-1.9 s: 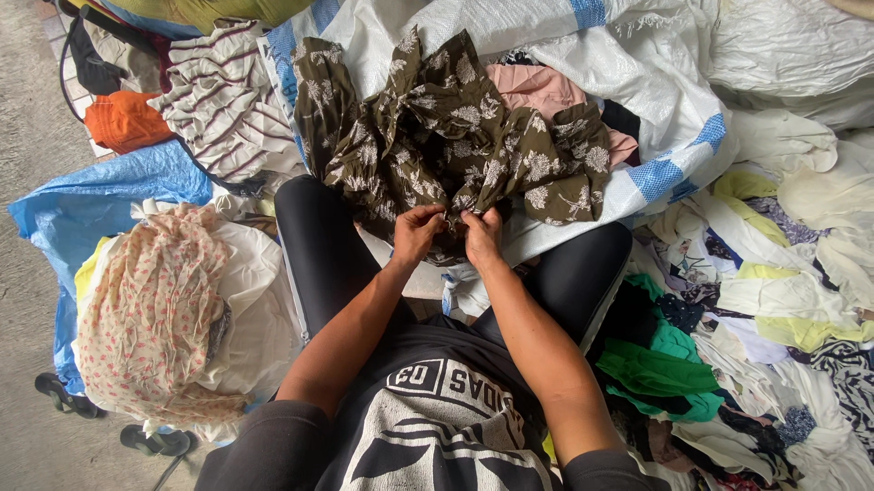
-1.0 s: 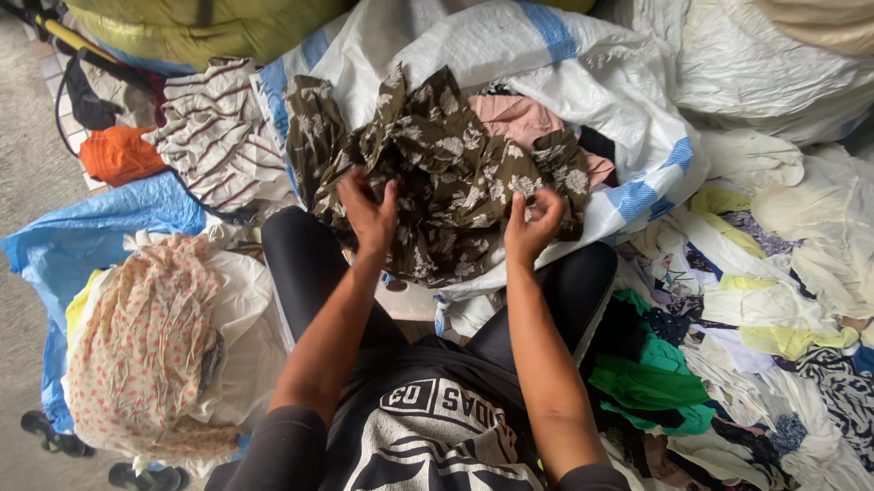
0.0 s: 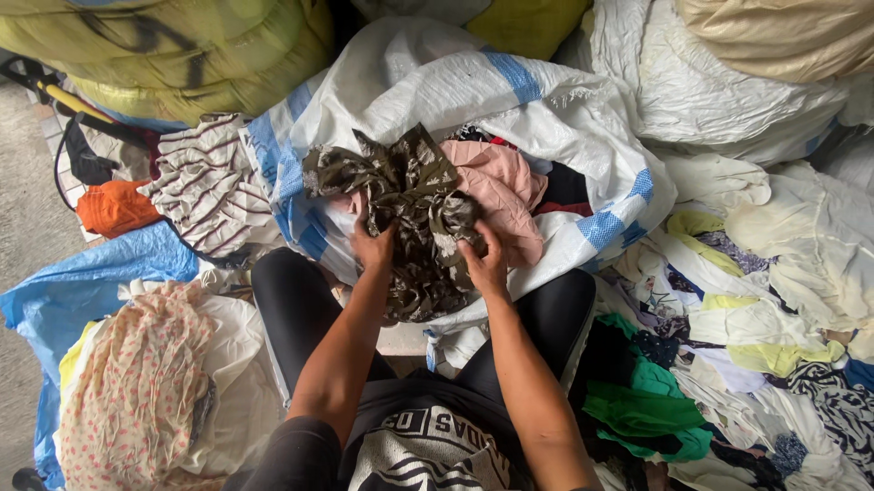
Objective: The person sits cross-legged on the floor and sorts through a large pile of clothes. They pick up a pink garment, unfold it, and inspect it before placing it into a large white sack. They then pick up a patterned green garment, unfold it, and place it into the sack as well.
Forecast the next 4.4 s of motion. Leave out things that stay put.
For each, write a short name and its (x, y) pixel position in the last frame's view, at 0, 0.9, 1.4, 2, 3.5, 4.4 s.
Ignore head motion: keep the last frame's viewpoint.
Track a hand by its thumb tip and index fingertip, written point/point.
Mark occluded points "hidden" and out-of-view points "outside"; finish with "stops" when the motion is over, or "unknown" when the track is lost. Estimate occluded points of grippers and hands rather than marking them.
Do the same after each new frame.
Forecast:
olive-green leaf-print garment: (410, 218) (513, 182) (483, 134) (504, 145) stops
white woven sack with blue stripes: (462, 180) (454, 175) (464, 163) (478, 163) (458, 170) (458, 170)
white floral-print garment: hidden hidden hidden (742, 411) (773, 435) (695, 454)
left hand: (405, 215)/(368, 211) (323, 64)/(313, 75) (446, 232)/(440, 197) (439, 288)/(429, 266) (576, 387)/(591, 372) (625, 436)/(632, 410)
right hand: (455, 240)/(476, 215) (557, 158)/(571, 152) (472, 187)/(501, 144) (453, 261)/(465, 220) (772, 438)/(744, 443) (561, 411)/(558, 423)

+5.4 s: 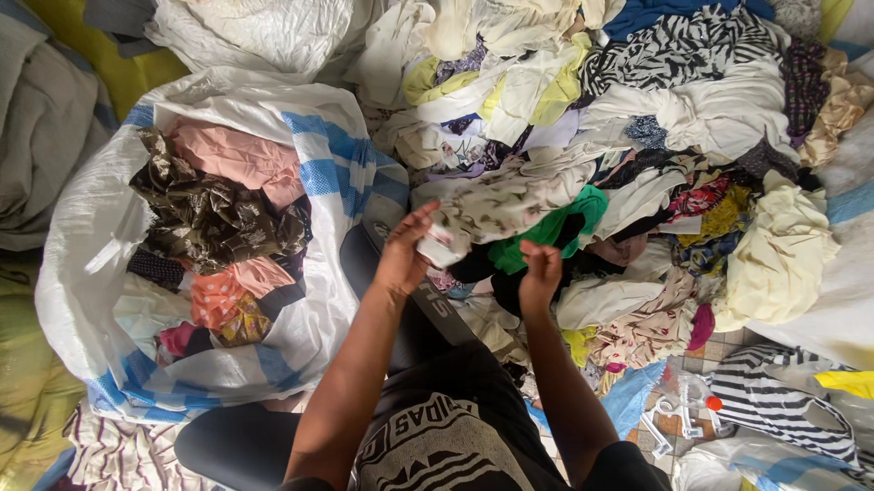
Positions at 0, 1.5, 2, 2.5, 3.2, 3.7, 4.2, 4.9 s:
white floral-print garment: (498, 207) (200, 233) (197, 240) (164, 292) (123, 416) (179, 365) (185, 320) (196, 353)
left hand: (438, 231)/(445, 212) (243, 385)/(209, 349) (217, 352)/(198, 340) (161, 343)/(154, 343) outside/(31, 476) (54, 408)/(73, 417) (206, 329)/(203, 322) (139, 401)/(131, 402)
right hand: (536, 245)/(533, 248) (258, 335)/(243, 300) (195, 309)/(213, 312) (209, 355)/(134, 300) (203, 218)/(168, 215) (202, 208)/(180, 205) (231, 321)/(213, 318) (216, 150)/(227, 143)

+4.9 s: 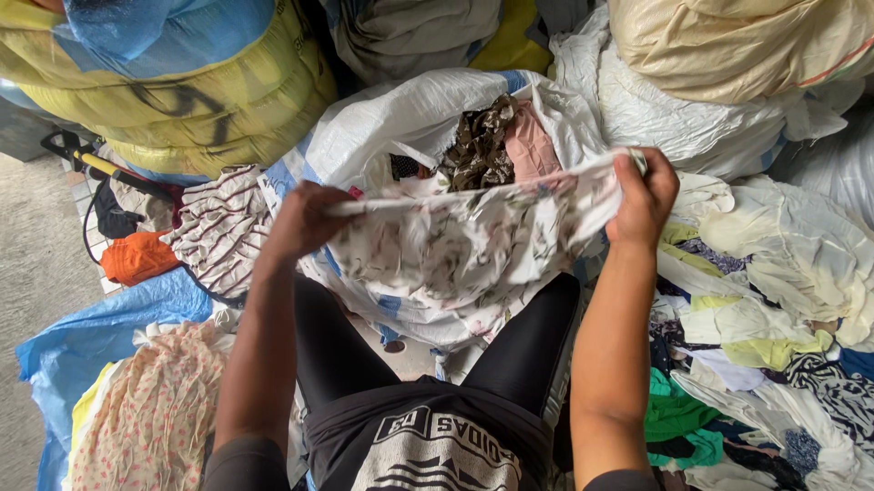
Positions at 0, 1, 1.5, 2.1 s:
white floral-print garment: (457, 245) (441, 259) (433, 270) (432, 268)
left hand: (365, 222)/(357, 217) (431, 281)/(430, 261) (410, 270)/(412, 266) (373, 274)/(374, 249)
right hand: (611, 160)/(616, 162) (448, 269)/(450, 268) (486, 265)/(479, 259) (499, 263)/(496, 256)

